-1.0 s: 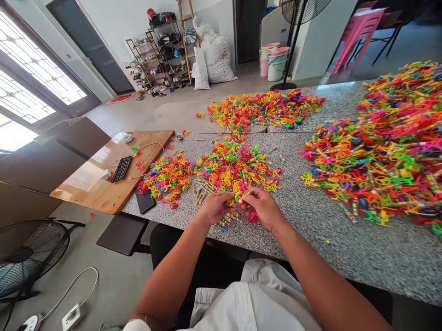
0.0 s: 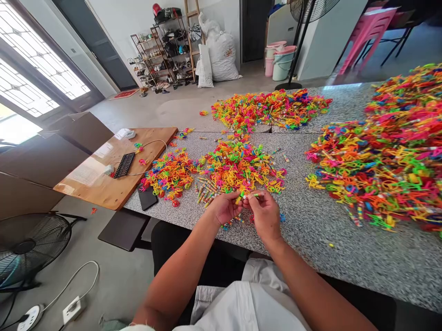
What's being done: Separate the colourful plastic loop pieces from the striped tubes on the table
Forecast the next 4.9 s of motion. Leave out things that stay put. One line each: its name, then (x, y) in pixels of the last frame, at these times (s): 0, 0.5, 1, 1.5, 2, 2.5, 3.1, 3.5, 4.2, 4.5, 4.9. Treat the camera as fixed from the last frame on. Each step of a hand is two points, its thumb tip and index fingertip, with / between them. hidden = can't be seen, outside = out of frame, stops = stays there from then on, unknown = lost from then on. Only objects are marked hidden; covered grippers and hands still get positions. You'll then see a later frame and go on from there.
striped tube: (254, 195) (249, 198) (260, 191) (257, 189) (252, 199) (252, 199) (255, 200) (281, 190) hidden hidden hidden
green plastic loop piece: hidden hidden hidden (243, 194) (241, 198) (243, 199) (245, 197) (270, 192) hidden hidden hidden
left hand: (240, 193)/(242, 196) (238, 193)/(240, 194) (235, 186)/(233, 185) (241, 202)/(239, 181) (245, 208)/(244, 183) (246, 207)/(245, 181) (248, 205)/(250, 181) (252, 202)/(255, 184) (235, 191)/(233, 190) (217, 191)/(214, 192) (217, 195)/(213, 192)
right hand: (248, 194)/(251, 196) (252, 193)/(255, 196) (256, 192)/(258, 192) (256, 190)/(256, 190) (253, 196)/(257, 201) (254, 196)/(257, 200) (256, 200)/(256, 200) (281, 191)/(282, 191) (263, 207)/(259, 203) (239, 216)/(237, 215) (243, 212)/(242, 211)

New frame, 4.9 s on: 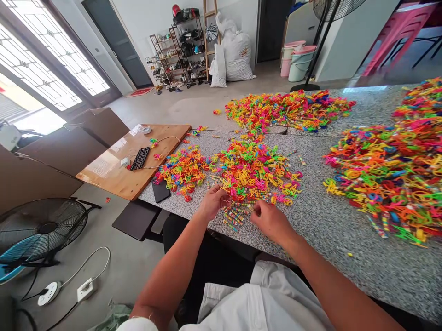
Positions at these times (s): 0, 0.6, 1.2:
left hand: (230, 193)/(226, 189) (245, 201)/(243, 196) (244, 196)/(240, 192)
right hand: (255, 212)/(254, 211) (260, 195)/(257, 191) (260, 195)/(259, 189)

